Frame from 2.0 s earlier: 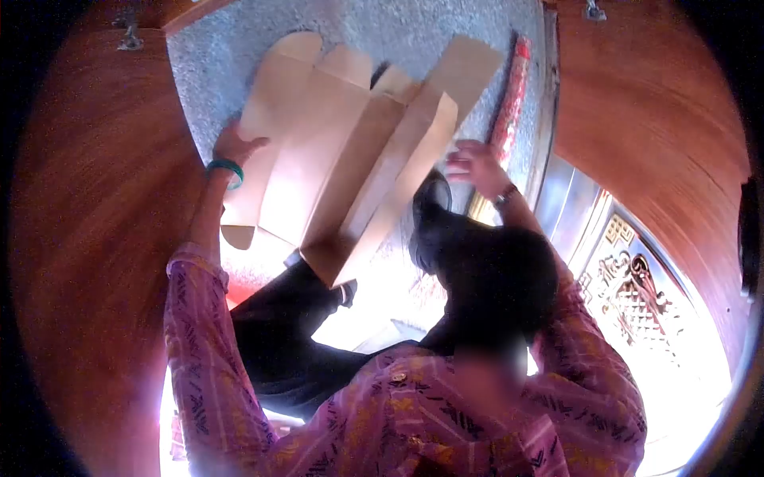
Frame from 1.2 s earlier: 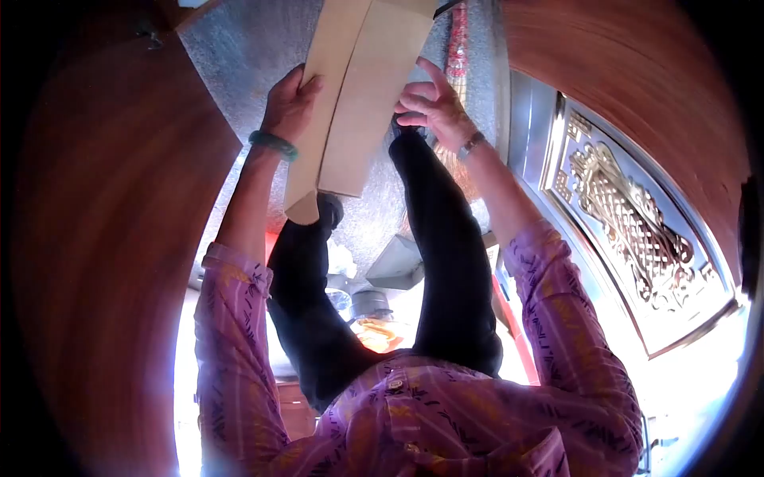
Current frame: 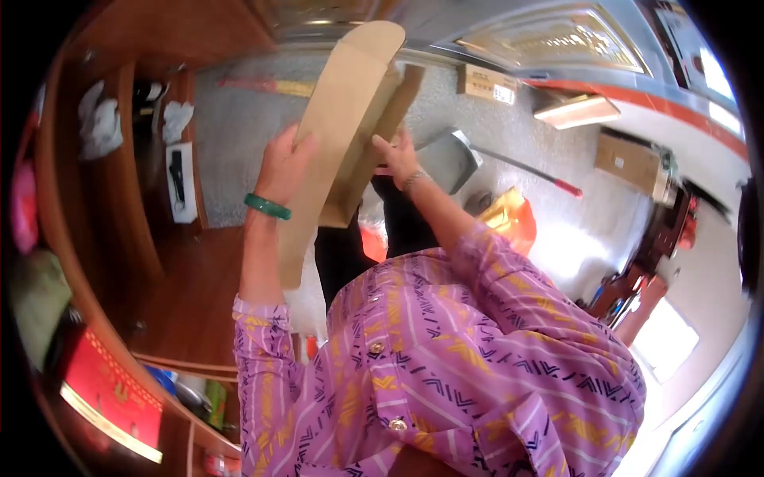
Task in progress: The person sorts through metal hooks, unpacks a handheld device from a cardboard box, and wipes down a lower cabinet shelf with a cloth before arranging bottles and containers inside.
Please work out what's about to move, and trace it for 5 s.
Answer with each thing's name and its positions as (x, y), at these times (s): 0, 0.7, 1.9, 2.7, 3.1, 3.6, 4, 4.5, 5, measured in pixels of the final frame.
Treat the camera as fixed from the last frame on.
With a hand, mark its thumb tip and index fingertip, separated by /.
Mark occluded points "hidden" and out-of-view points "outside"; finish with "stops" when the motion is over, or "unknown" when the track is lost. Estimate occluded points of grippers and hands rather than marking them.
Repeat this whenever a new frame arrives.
brown cardboard box: (346, 137) (530, 136) hidden hidden hidden hidden hidden hidden hidden
left hand: (312, 137)/(317, 130) (517, 159)/(526, 115) (219, 271)/(234, 242) (240, 376)/(244, 358) (247, 332)/(250, 322) (245, 339)/(257, 343) (244, 267)/(250, 267) (220, 198)/(221, 198) (196, 187)/(202, 186)
right hand: (374, 137)/(391, 125) (526, 150)/(519, 148) (251, 280)/(234, 274) (225, 119)/(231, 113) (164, 103)/(173, 90) (192, 181)/(191, 171) (180, 161)/(170, 157) (177, 182)/(157, 197) (182, 186)/(162, 199)

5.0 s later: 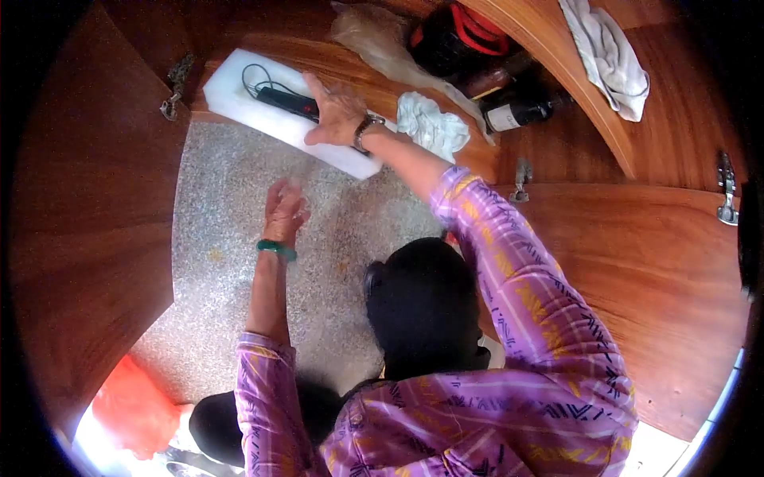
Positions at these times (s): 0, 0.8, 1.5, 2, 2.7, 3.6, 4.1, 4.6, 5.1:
white foam tray with black corded device: (295, 110) (260, 257) (247, 267) (245, 270) (244, 270) (245, 269) (245, 271) stops
white wiping cloth: (432, 125) (448, 126) (427, 235) stops
large dark jar with red lid and handle: (460, 38) (460, 38) (460, 38) (452, 38) (454, 41) (444, 61) (426, 93) (409, 146) (297, 189)
left hand: (297, 183)/(288, 178) (236, 261)/(244, 252) (229, 266)/(230, 262) (231, 271)/(229, 272) (236, 268)/(219, 274) (235, 265)/(223, 269) (230, 244)/(201, 247) (337, 163)/(383, 163) (254, 226)/(277, 200)
right hand: (313, 141)/(311, 78) (384, 113)/(399, 89) (486, 51)/(479, 58) (517, 27)/(496, 18) (512, 20)/(496, 13) (508, 48)/(499, 45) (497, 84)/(485, 79) (464, 151)/(455, 151) (307, 204)/(323, 202)

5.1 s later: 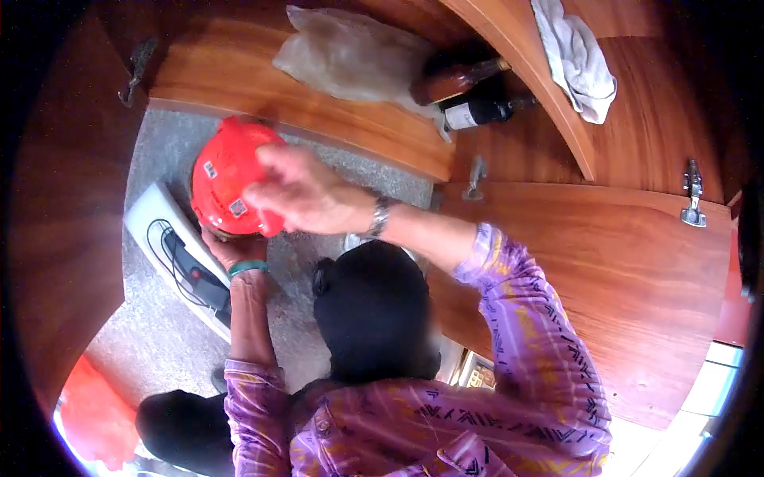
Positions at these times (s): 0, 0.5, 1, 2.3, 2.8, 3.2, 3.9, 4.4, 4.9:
large dark jar with red lid and handle: (239, 179) (186, 205) (199, 198) (206, 190) stops
amber bottle with gold cap: (456, 81) (456, 81) (456, 81) (310, 171) (309, 187) (303, 194) stops
dark wine bottle with white label: (481, 112) (481, 112) (481, 112) (481, 112) (481, 112) (481, 110) (438, 156) (366, 173) (347, 187)
left hand: (200, 219)/(225, 193) (178, 236)/(196, 208) (177, 231)/(200, 210) (219, 246)/(231, 232) (320, 193)/(300, 168) (319, 189)/(303, 178) (307, 193)/(306, 179) (303, 211)/(304, 178) (288, 195)/(302, 158)
right hand: (247, 195)/(263, 193) (176, 220)/(197, 211) (361, 113)/(360, 97) (292, 176)/(305, 164) (332, 203)/(327, 162) (525, 97)/(527, 86) (455, 148)/(461, 138) (338, 191)/(350, 172) (364, 213)/(344, 167)

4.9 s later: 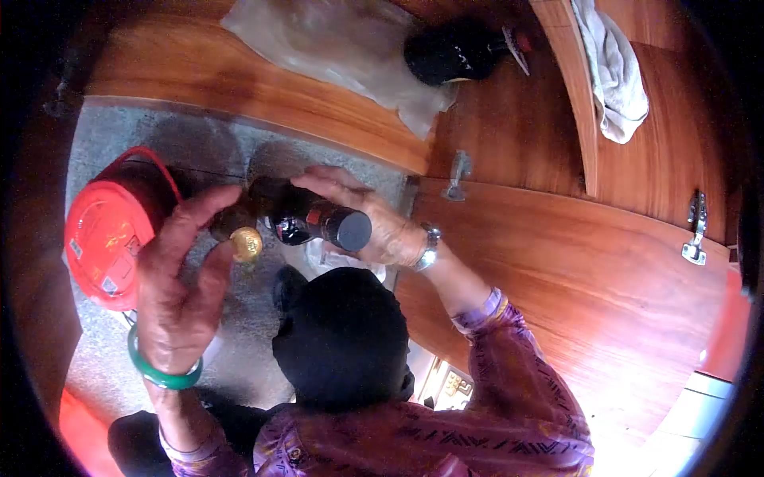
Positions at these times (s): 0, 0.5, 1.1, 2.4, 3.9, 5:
white wiping cloth: (340, 259) (340, 259) (340, 259) (340, 259) (340, 259) (372, 248)
dark wine bottle with white label: (301, 217) (332, 213) stops
dark jug with red cap and white handle: (460, 52) (457, 53) (455, 61) (426, 188) (377, 177) (375, 166)
translucent plastic bag: (334, 45) (334, 45) (334, 45) (261, 146) (80, 227) (116, 358)
left hand: (217, 251)/(229, 197) (111, 229)/(111, 193) (131, 226)/(129, 197) (261, 67)/(261, 35) unknown
right hand: (326, 243)/(298, 186) (505, 28)/(504, 31) (507, 31)/(513, 37) (451, 198)/(475, 185) (396, 194)/(433, 164) (388, 247)/(402, 226)

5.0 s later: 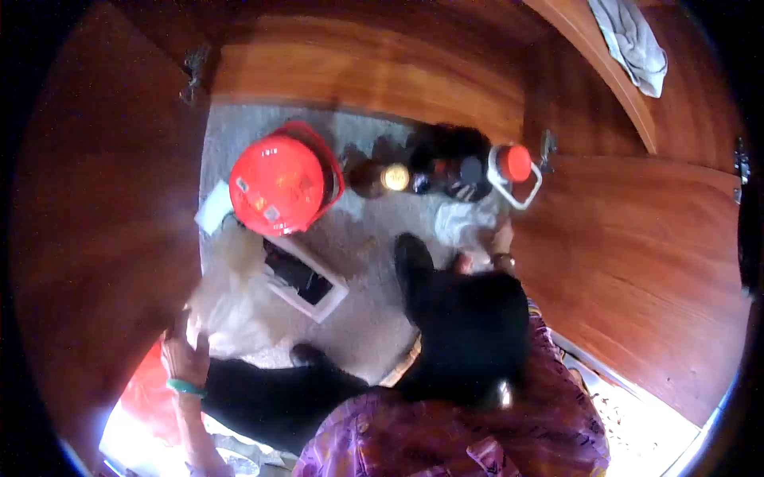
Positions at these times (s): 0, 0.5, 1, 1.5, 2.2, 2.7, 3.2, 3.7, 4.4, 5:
white wiping cloth: (468, 224) (500, 259) (319, 61) (259, 25) (243, 47) (266, 37) (243, 82) (276, 53) (263, 57) (251, 91)
left hand: (196, 334)/(184, 309) (291, 238)/(224, 172) (199, 245)/(171, 223) (206, 248)/(201, 238) (205, 230)/(208, 228) (203, 235)/(205, 227) (210, 235)/(212, 224) (204, 231)/(210, 221) (205, 226)/(206, 223) (219, 175)/(233, 168)
right hand: (483, 226)/(494, 207) (524, 258)/(519, 234) (382, 1)/(364, 7) (224, 62)/(223, 43) (218, 98)/(211, 89) (257, 56)/(255, 49) (223, 126)/(220, 124) (270, 17)/(265, 24) (276, 15)/(253, 25) (282, 103)/(260, 105)

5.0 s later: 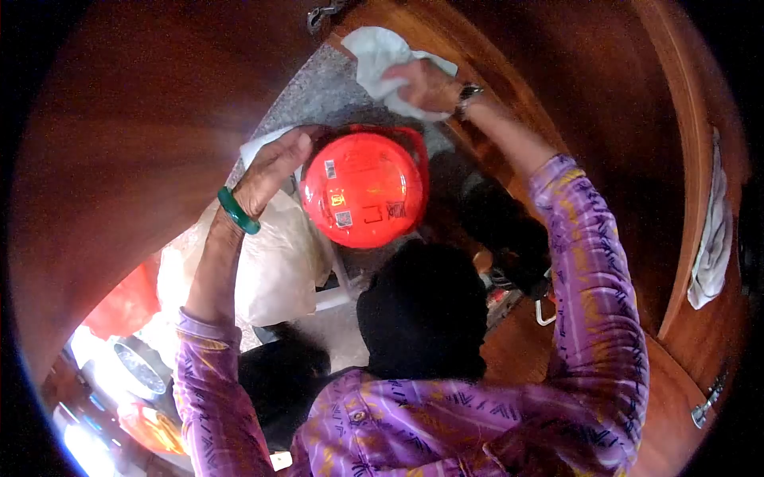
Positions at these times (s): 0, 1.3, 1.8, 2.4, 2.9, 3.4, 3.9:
white wiping cloth: (392, 67) (598, 121) (551, 42) (596, 63) (631, 183) (602, 154) (595, 161)
large dark jar with red lid and handle: (364, 187) (361, 183) (355, 186) (348, 188) (326, 194) (351, 186) (370, 188)
left hand: (309, 137)/(323, 132) (355, 154)/(339, 124) (344, 166)/(327, 128) (324, 167)/(309, 129) (280, 178)/(263, 140) (345, 193)/(317, 120) (290, 182)/(332, 179)
right hand: (405, 95)/(382, 80) (521, 107)/(521, 87) (531, 72)/(533, 57) (592, 117)/(597, 106) (620, 180)/(624, 171) (587, 173)/(590, 169) (399, 134)/(400, 158)

